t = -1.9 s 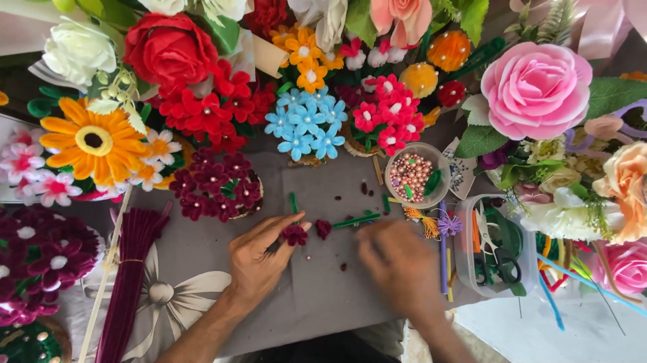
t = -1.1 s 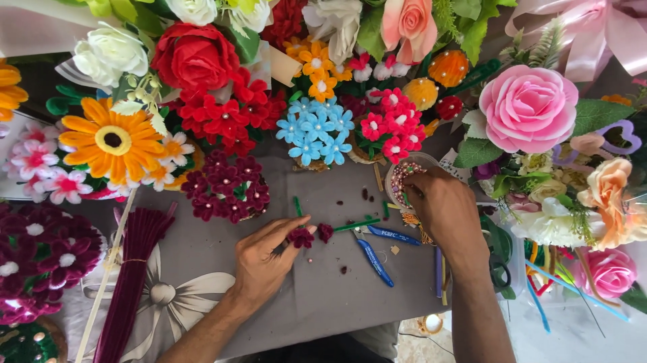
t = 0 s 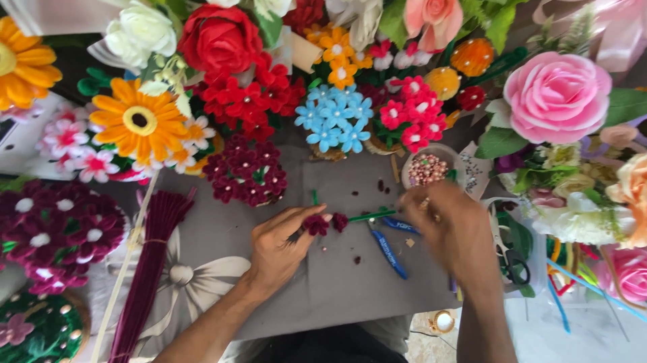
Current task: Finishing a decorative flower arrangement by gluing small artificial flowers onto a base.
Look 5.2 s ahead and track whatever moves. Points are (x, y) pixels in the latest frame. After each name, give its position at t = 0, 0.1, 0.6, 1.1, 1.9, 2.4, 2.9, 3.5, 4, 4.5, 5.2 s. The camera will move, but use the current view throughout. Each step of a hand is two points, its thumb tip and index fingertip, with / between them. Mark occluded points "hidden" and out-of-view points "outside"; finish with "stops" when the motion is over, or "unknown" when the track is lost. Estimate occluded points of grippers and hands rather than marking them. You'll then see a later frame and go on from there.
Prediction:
maroon pipe-cleaner flower with green stem: (315, 225) (316, 224) (313, 228) (317, 223) (320, 246) (331, 226) (342, 222) (355, 224) stops
white hot glue gun: hidden hidden hidden hidden hidden hidden hidden (437, 274) (422, 266) (413, 259) (410, 258)
left hand: (323, 217)/(326, 207) (322, 221)/(326, 211) (322, 226)/(323, 216) (328, 231)/(322, 226) (333, 257)/(340, 245) (343, 244)/(341, 217) (338, 230)/(350, 213) (348, 230)/(360, 206) (342, 227)/(359, 204) stops
right hand: (406, 207)/(405, 203) (381, 238)/(376, 235) (338, 274)/(338, 258) (401, 315)/(406, 320) (401, 295)/(398, 306) unknown

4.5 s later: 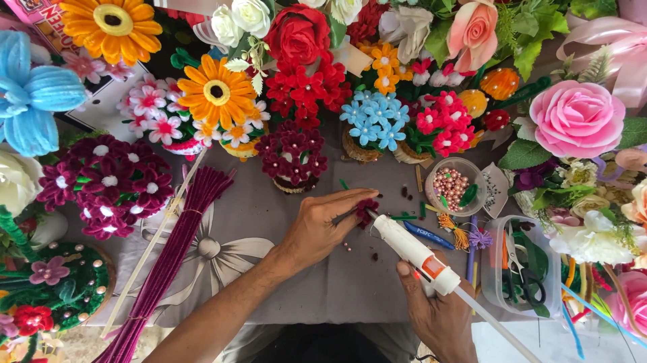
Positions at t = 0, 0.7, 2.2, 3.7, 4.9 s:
white hot glue gun: (419, 257) (416, 255) (416, 256) (421, 261) (513, 250)
right hand: (402, 272)/(417, 254) (400, 268)/(413, 251) (399, 269)/(414, 255) (404, 273)/(415, 262) (489, 251)/(469, 281)

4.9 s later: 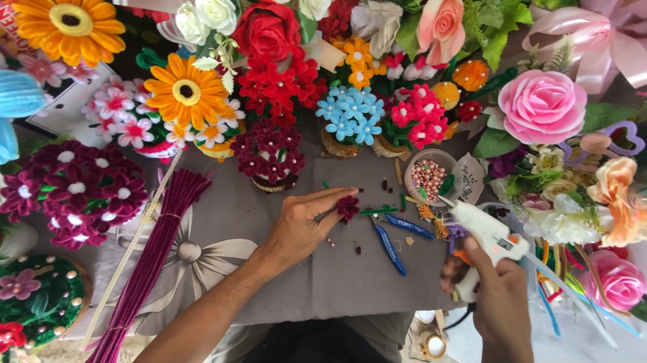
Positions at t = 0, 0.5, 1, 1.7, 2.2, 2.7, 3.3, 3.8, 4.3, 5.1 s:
white hot glue gun: (487, 236) (491, 217) (496, 221) (490, 218) stops
small pink pearl bead: (333, 244) (333, 244) (333, 244) (333, 244) (330, 245) (331, 249) (347, 211) stops
right hand: (466, 238)/(449, 269) (472, 217)/(475, 275) (481, 226)/(505, 278) (445, 260)/(452, 252) (333, 252)/(333, 240) (334, 252)/(333, 247) (350, 219)/(352, 206) (361, 218)/(363, 205) (356, 217)/(368, 192) (362, 216)/(369, 192)

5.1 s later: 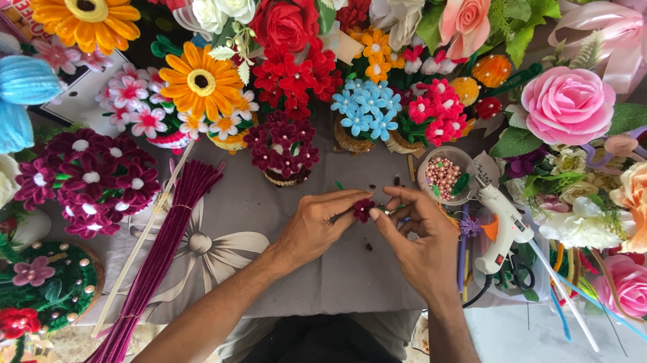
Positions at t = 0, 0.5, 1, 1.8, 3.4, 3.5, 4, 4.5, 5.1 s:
maroon pipe-cleaner flower with green stem: (364, 210) (363, 209) (363, 210) (358, 208) (357, 205) (359, 209) (362, 219) (361, 216) (296, 229)
left hand: (359, 212)/(371, 193) (360, 212)/(370, 195) (358, 211)/(371, 193) (350, 208)/(367, 190) (357, 212)/(364, 190) (362, 216)/(368, 190) (358, 216)/(371, 195) (352, 214)/(368, 193) (284, 234)/(296, 209)
right hand: (376, 214)/(384, 190) (368, 212)/(374, 189) (375, 221)/(374, 195) outside (615, 336)/(598, 351) (552, 307)/(553, 307) (361, 236)/(368, 223) (410, 247)/(409, 251) (372, 227)/(370, 204)

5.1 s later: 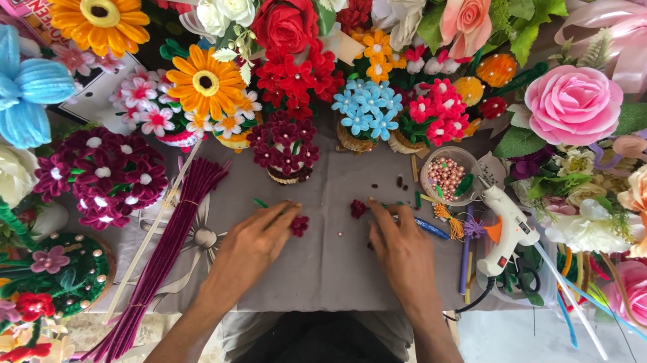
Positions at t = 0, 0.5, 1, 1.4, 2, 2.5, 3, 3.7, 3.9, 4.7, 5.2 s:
maroon pipe-cleaner flower with green stem: (298, 225) (286, 213) stops
maroon pipe-cleaner flower with green stem: (358, 209) (367, 210) (372, 239) (375, 219) (372, 207) (373, 200) (364, 196) (366, 197) stops
white hot glue gun: (510, 221) (510, 221) (510, 221) (511, 222) (511, 226) (484, 271) (423, 250) (410, 246) stops
left hand: (286, 229)/(298, 206) (297, 241)/(301, 214) (377, 246)/(383, 221) (377, 234)/(383, 210) (375, 223)/(379, 197) (369, 211)/(378, 183) (362, 207)/(369, 181) (362, 208)/(370, 182) stops
right hand: (374, 225)/(371, 202) (371, 219)/(372, 214) (379, 249)/(390, 238) (497, 250)/(504, 259) (493, 251)/(501, 259) (459, 279)/(451, 264) (406, 264)/(418, 246) (395, 257)/(408, 243) (394, 256)/(408, 244) (395, 257)/(410, 238) (396, 257)/(410, 238)

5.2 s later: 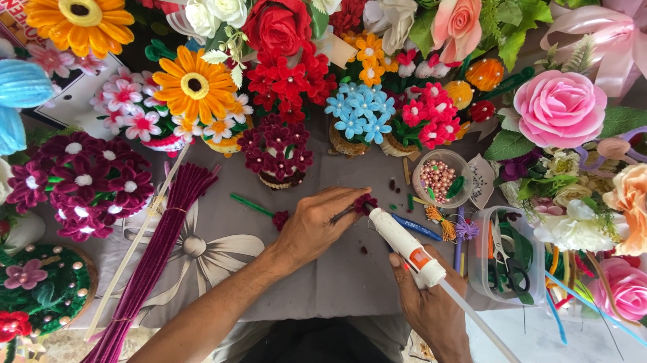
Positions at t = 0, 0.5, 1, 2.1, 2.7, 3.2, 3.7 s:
white hot glue gun: (408, 249) (409, 250) (409, 249) (408, 251) (408, 257) (428, 268) (494, 303)
right hand: (392, 261)/(406, 241) (393, 262)/(406, 244) (394, 261)/(406, 241) (394, 262)/(407, 245) (393, 269)/(410, 264) (407, 280)/(421, 266) (493, 318)/(456, 305)

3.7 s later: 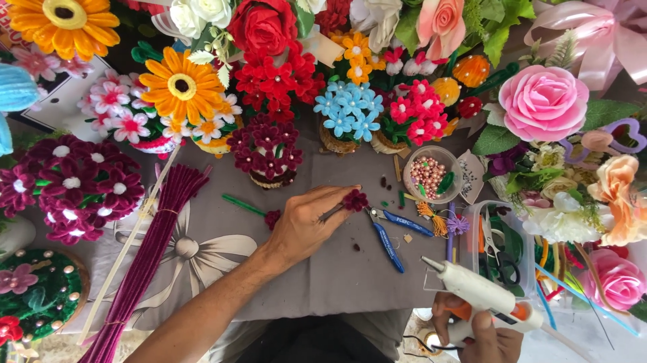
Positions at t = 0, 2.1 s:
left hand: (352, 212)/(357, 188) (346, 199)/(354, 182)

